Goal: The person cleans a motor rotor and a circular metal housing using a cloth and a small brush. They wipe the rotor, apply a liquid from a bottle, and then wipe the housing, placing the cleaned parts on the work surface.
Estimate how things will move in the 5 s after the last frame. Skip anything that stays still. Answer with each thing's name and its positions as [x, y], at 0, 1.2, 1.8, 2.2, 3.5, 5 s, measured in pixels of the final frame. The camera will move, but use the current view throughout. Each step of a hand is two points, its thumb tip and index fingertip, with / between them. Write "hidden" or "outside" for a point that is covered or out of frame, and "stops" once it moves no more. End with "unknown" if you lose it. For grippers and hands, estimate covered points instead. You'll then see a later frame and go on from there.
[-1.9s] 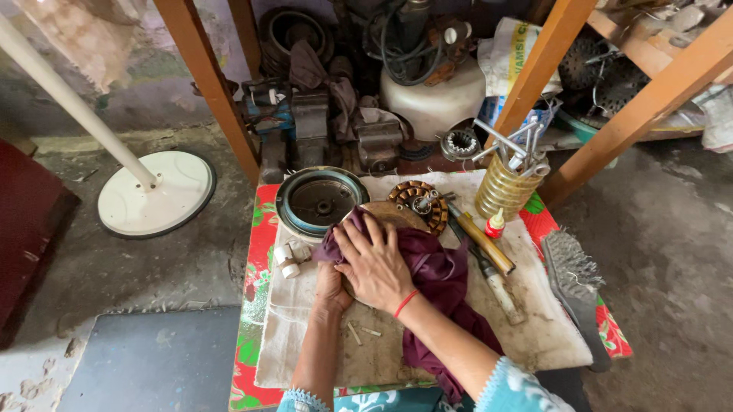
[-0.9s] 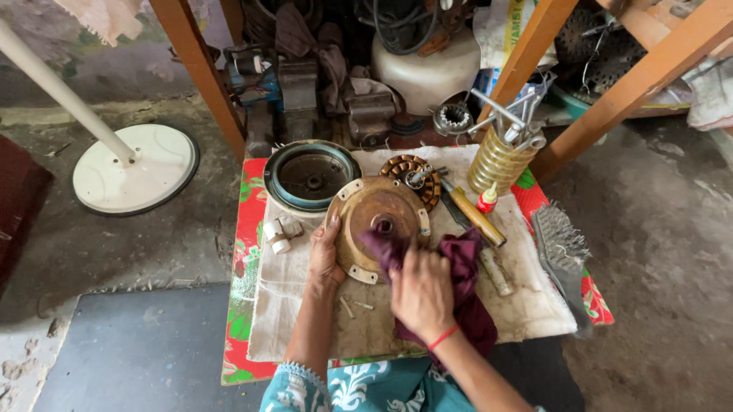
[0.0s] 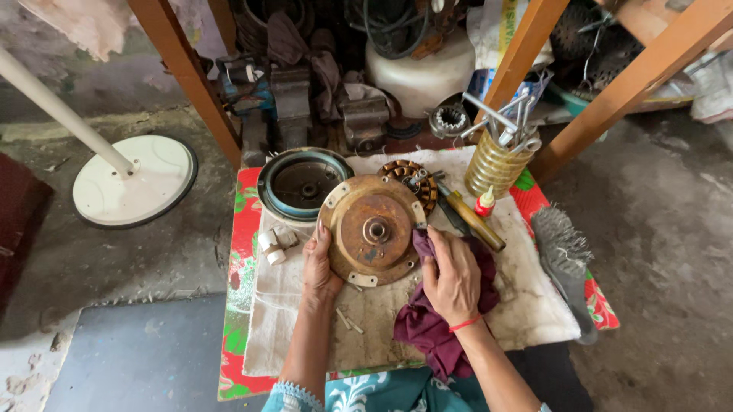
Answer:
maroon cloth: [444, 311] [452, 301] [454, 295] [453, 295] [451, 292] [433, 314]
chisel with pale wooden handle: [464, 225] [464, 225] [464, 225] [464, 225] [464, 225] [485, 256]
left hand: [324, 225]/[334, 212] [344, 232]/[340, 216] [344, 230]/[342, 216] [344, 228]/[341, 214] [346, 227]/[342, 212] [323, 223]/[334, 209]
right hand: [429, 256]/[432, 225] [388, 302]/[377, 288] [396, 272]/[379, 241] [406, 268]/[395, 239] [382, 269]/[376, 252] [488, 275]/[503, 261]

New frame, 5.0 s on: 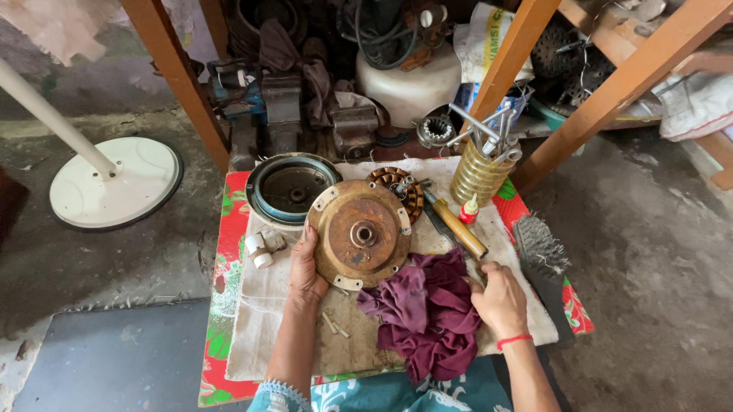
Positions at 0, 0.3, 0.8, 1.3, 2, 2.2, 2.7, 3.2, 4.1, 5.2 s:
chisel with pale wooden handle: [468, 259] [469, 255] [487, 260] [517, 276] [482, 281] [478, 273] [470, 266] [482, 272] [469, 260] [468, 256]
left hand: [311, 227]/[323, 213] [311, 226]/[323, 213] [311, 227]/[323, 214] [337, 237]/[331, 222] [340, 239]/[335, 225] stops
right hand: [473, 279]/[486, 265] [475, 276]/[485, 270] [503, 252]/[527, 236] [453, 263]/[455, 256] [424, 255]/[423, 250] [422, 252]/[421, 245] [418, 252]/[416, 242] [422, 254]/[422, 243] [418, 255]/[417, 245] [417, 249]/[416, 243]

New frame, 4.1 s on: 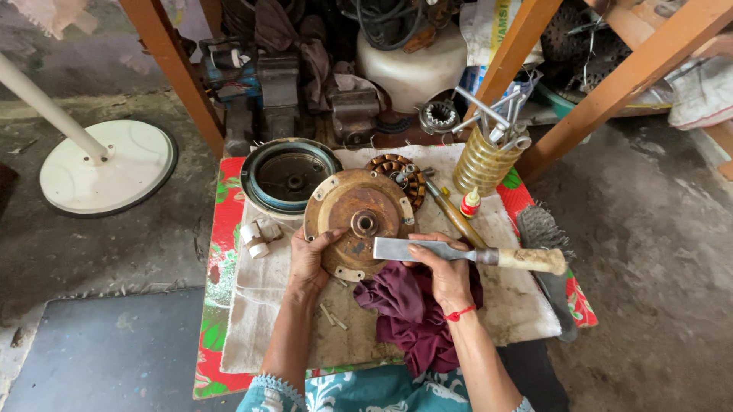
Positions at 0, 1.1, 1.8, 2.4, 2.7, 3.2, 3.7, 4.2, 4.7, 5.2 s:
rusty round metal motor housing cover: [360, 224] [360, 224] [356, 226] [355, 225] [357, 223] [354, 224] [345, 233] [353, 227] stops
chisel with pale wooden handle: [471, 255] [472, 251] [506, 257] [466, 278] stops
grey plastic scrub brush: [544, 254] [544, 254] [544, 254] [544, 254] [557, 264] [555, 254] [369, 247] [365, 211] [355, 197] [367, 194]
left hand: [339, 232]/[335, 217] [339, 233]/[335, 216] [335, 232]/[331, 217] [300, 215]/[317, 204] [300, 213]/[320, 202] [306, 217]/[321, 211] [331, 229]/[328, 215] [332, 233]/[330, 216] stops
right hand: [418, 248]/[417, 237] [417, 242]/[415, 235] [445, 246]/[444, 245] [520, 261]/[528, 269] [539, 292]/[572, 290] [549, 302]/[593, 289] [426, 269]/[413, 259] [413, 244]/[426, 212] [400, 224]/[410, 192] [403, 226]/[410, 194]

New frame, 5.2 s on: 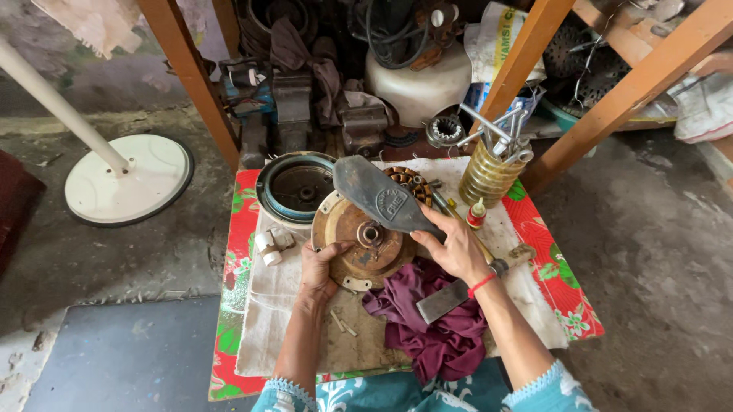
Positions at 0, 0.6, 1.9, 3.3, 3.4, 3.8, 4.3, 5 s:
rusty round metal motor housing cover: [363, 237] [363, 239] [355, 261] [364, 262] stops
grey plastic scrub brush: [387, 200] [390, 201] [416, 240] [401, 233] [390, 217] [416, 236] [397, 223] [370, 203]
left hand: [346, 245]/[345, 229] [346, 243]/[344, 230] [329, 259]/[330, 249] [324, 240]/[329, 231] stops
right hand: [414, 236]/[420, 206] [417, 236]/[424, 208] [445, 270]/[449, 242] [429, 281]/[427, 253] [414, 259]/[412, 231] [445, 285]/[443, 254] [422, 265]/[419, 236] [401, 241]/[397, 214]

